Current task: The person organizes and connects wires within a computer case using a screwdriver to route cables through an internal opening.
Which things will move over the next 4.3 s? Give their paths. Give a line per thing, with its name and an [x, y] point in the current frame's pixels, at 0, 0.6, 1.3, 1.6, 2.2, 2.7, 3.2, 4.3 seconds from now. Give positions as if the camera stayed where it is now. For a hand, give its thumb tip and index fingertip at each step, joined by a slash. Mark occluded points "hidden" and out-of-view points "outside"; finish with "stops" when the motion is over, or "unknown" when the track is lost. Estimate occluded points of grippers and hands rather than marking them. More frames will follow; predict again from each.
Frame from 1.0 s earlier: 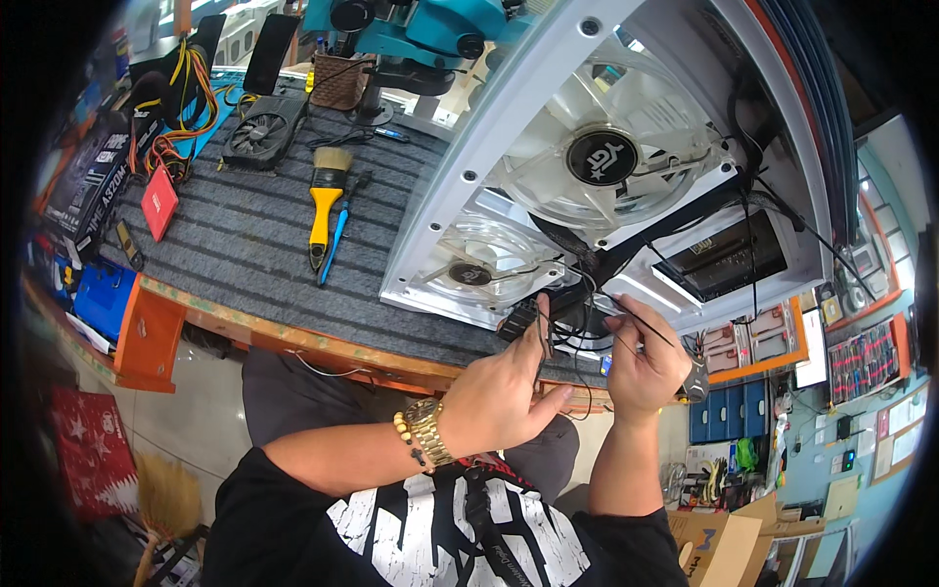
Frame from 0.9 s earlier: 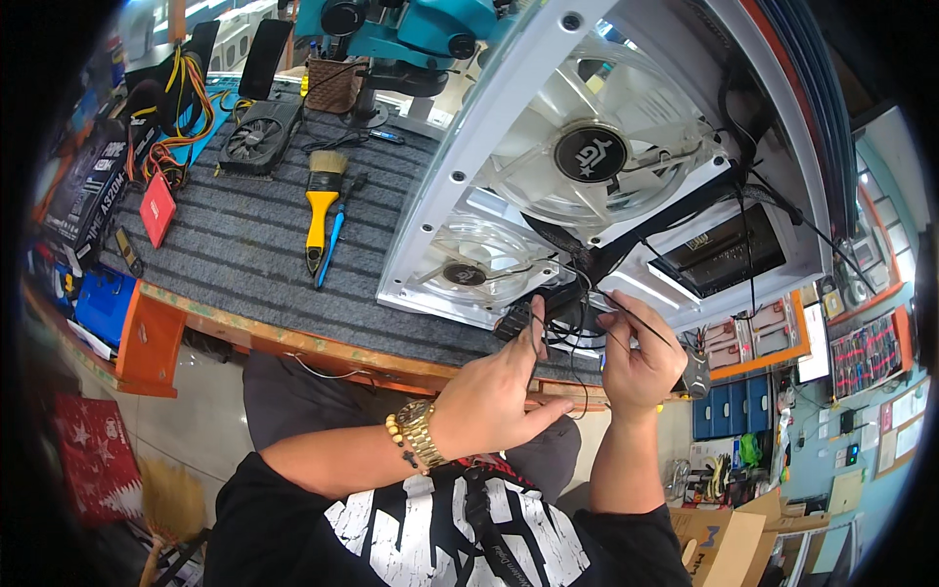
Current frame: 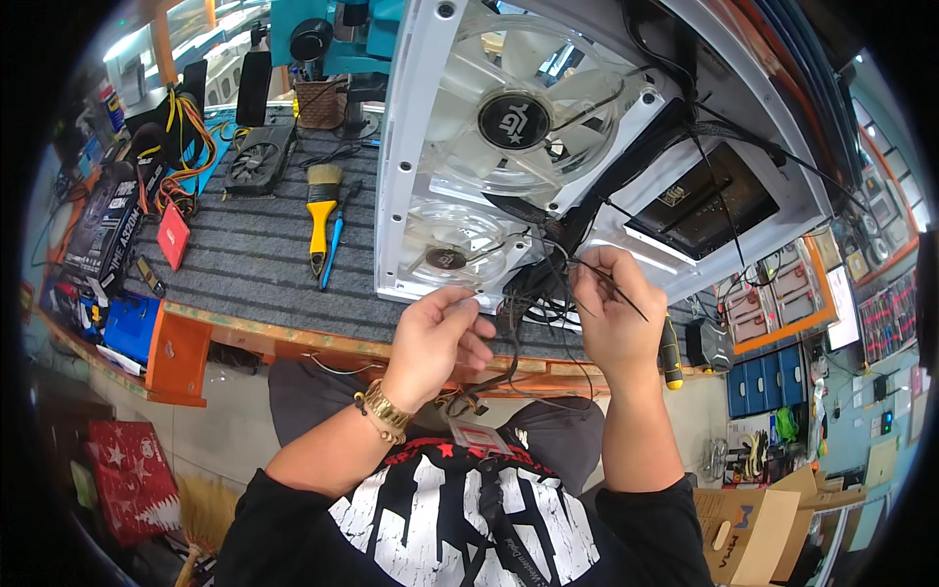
black zip tie: [610, 286] [611, 284] [579, 261] [574, 262] [506, 246] [493, 242] stops
left hand: [473, 304]/[479, 296] [494, 294]/[502, 306] [497, 283]/[501, 276] [518, 287]/[520, 276] [512, 297]/[532, 283] [483, 316]/[522, 274] [503, 322]/[528, 275] [499, 302]/[513, 267]
right hand: [580, 273]/[585, 261] [574, 271]/[576, 258] [570, 288]/[559, 283] [554, 296]/[549, 290] [553, 299]/[545, 292] [536, 317]/[535, 296] [507, 338]/[546, 286] [527, 290]/[525, 288]

